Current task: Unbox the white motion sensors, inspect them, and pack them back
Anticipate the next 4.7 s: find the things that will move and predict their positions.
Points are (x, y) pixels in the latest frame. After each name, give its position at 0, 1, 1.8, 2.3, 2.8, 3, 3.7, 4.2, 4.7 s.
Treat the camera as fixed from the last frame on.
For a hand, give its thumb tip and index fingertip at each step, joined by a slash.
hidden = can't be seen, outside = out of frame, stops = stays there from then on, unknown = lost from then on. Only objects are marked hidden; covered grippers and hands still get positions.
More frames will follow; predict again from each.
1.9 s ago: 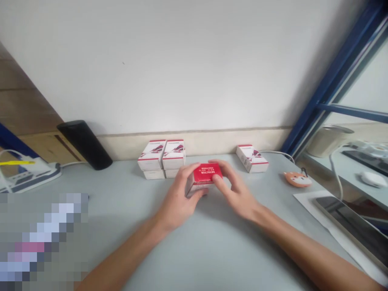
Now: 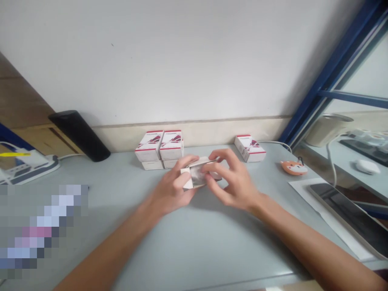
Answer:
red and white cardboard sensor box: (199, 175) (226, 150) (212, 168) (203, 166) stops
white motion sensor: (201, 174) (233, 146) (262, 146) (231, 171) (226, 187) (225, 188) (217, 185) (213, 184) (218, 187)
clear plastic bag: (202, 173) (227, 147) (260, 146) (231, 166) (231, 178) (234, 177) (255, 131) (216, 143) (216, 143)
left hand: (198, 181)/(198, 175) (223, 159)/(231, 136) (216, 157)/(223, 152) (232, 185)/(227, 174) (228, 196)/(229, 200) (226, 194)/(230, 190) (204, 172)/(224, 177) (204, 174)/(221, 177) (209, 176)/(223, 181)
right hand: (212, 175)/(204, 171) (244, 141)/(240, 143) (280, 125)/(279, 131) unknown

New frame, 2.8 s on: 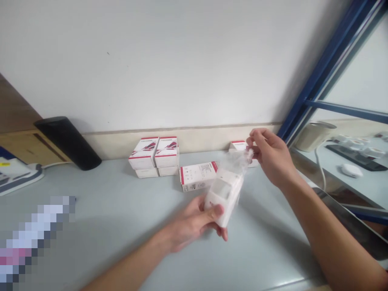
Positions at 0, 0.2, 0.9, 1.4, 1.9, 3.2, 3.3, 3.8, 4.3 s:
white motion sensor: (223, 196) (222, 197) (214, 194) (210, 193) (215, 196) (203, 199) (203, 198) (201, 193) (200, 188)
clear plastic bag: (228, 185) (230, 184) (249, 138) (212, 149) stops
left hand: (225, 206)/(227, 209) (224, 204)/(227, 198) (200, 181)/(220, 185) (201, 182)/(218, 185) (206, 185)/(220, 189) (198, 187)/(214, 198) (198, 188)/(214, 198) (193, 184)/(209, 190) (195, 172)/(211, 184)
right hand: (254, 131)/(248, 142) (239, 147)/(235, 158) (253, 137)/(254, 129) (238, 144)/(219, 152) (246, 135)/(233, 151) (271, 130)/(267, 137) (271, 129)/(266, 136) (245, 141)/(248, 149) (217, 163)/(224, 172)

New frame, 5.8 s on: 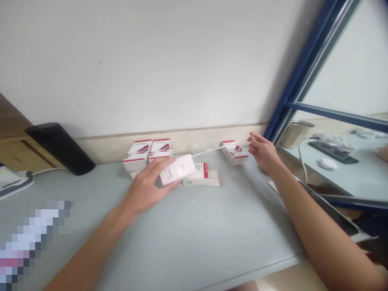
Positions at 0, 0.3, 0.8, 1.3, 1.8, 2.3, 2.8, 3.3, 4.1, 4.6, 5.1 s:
white motion sensor: (177, 170) (178, 169) (181, 174) (183, 180) (191, 185) (191, 188) (184, 182) (176, 176) (177, 177) (182, 181) (181, 179)
clear plastic bag: (204, 150) (204, 150) (204, 150) (204, 150) (204, 150) (204, 150) (204, 150) (204, 148) (201, 149) (202, 146) (213, 141)
left hand: (179, 181)/(175, 161) (176, 181)/(174, 164) (179, 180)/(177, 167) (178, 170)/(189, 181) (186, 178)/(198, 176) (183, 183)/(197, 178) (177, 178)/(189, 173) (171, 174)/(182, 169) (168, 176)/(180, 170) (172, 178)/(188, 174) (170, 177)/(184, 172)
right hand: (248, 137)/(250, 135) (250, 139)/(255, 134) (251, 137)/(257, 135) (249, 136)/(253, 135) (207, 166)/(204, 155) (206, 168)/(199, 166) (209, 161)/(205, 158) (213, 150)/(212, 150) (210, 151)/(204, 157) (210, 152)/(205, 160) (211, 150)/(205, 156)

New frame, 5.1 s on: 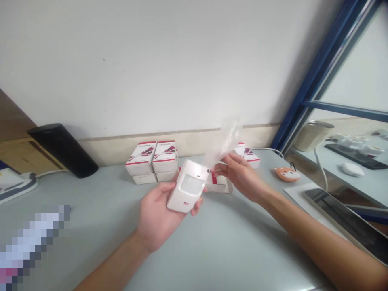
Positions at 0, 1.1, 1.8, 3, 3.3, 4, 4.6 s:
clear plastic bag: (224, 143) (214, 157) (212, 152) (211, 159) (212, 157) (211, 159) (211, 160)
left hand: (177, 184)/(192, 178) (181, 187)/(195, 175) (180, 184)/(195, 176) (182, 184)/(199, 177) (179, 184)/(198, 178) (181, 187)/(202, 171) (181, 185)/(197, 166)
right hand: (222, 153)/(214, 159) (217, 161)/(216, 176) (221, 158)/(212, 171) (209, 176)/(200, 166) (210, 172)/(203, 173) (210, 172)/(209, 190) (209, 179)/(209, 194)

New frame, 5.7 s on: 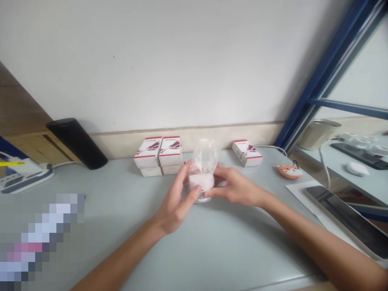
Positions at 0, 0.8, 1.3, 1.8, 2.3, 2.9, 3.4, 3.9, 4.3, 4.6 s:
white motion sensor: (201, 184) (206, 183) (204, 183) (205, 186) (186, 167) (184, 167) (199, 170) (198, 173) (199, 172) (200, 183)
clear plastic bag: (204, 161) (207, 174) (205, 180) (205, 184) (188, 168) (188, 168) (199, 169) (200, 173) (200, 172) (200, 183)
left hand: (200, 184)/(197, 161) (209, 202)/(205, 173) (207, 196)/(205, 174) (212, 206)/(210, 181) (181, 161)/(189, 159) (185, 164)/(184, 153) (199, 187)/(190, 157) (193, 182)/(200, 166) (199, 182)/(190, 163) (193, 168)/(203, 179)
right hand: (204, 194)/(201, 184) (213, 199)/(210, 191) (213, 205)/(211, 194) (208, 205)/(204, 196) (211, 180)/(212, 184) (213, 166)/(206, 161) (216, 161)/(219, 164) (210, 167)/(214, 168) (218, 159)/(221, 167) (216, 163)/(216, 156)

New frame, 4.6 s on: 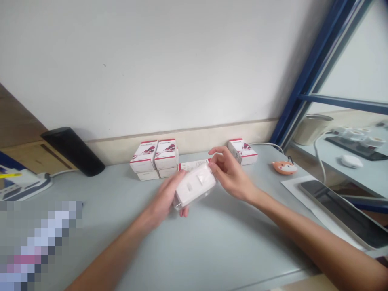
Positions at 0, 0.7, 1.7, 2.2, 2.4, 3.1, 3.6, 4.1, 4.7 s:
red and white cardboard sensor box: (194, 169) (194, 169) (200, 172) (191, 180) (190, 179) (190, 175) (189, 174) (193, 178) (197, 181)
white motion sensor: (195, 185) (210, 150) (224, 161) (214, 159) (211, 158) (203, 156) (198, 155) (195, 163) hidden
clear plastic bag: (195, 185) (210, 150) (224, 161) (214, 158) (211, 157) (203, 155) (198, 154) (195, 162) hidden
left hand: (187, 171)/(199, 181) (197, 142)/(201, 157) (211, 181)/(212, 161) (202, 182)/(199, 159) (199, 181)/(202, 163) (198, 179)/(196, 161) (197, 178)/(195, 161) (203, 184)/(192, 169) (200, 178)/(189, 160)
right hand: (210, 165)/(209, 157) (227, 151)/(227, 143) (220, 171)/(222, 148) (206, 173)/(220, 156) (207, 176)/(219, 158) (209, 171)/(209, 155) (207, 177)/(205, 155) (207, 181)/(194, 166) (205, 172)/(196, 165)

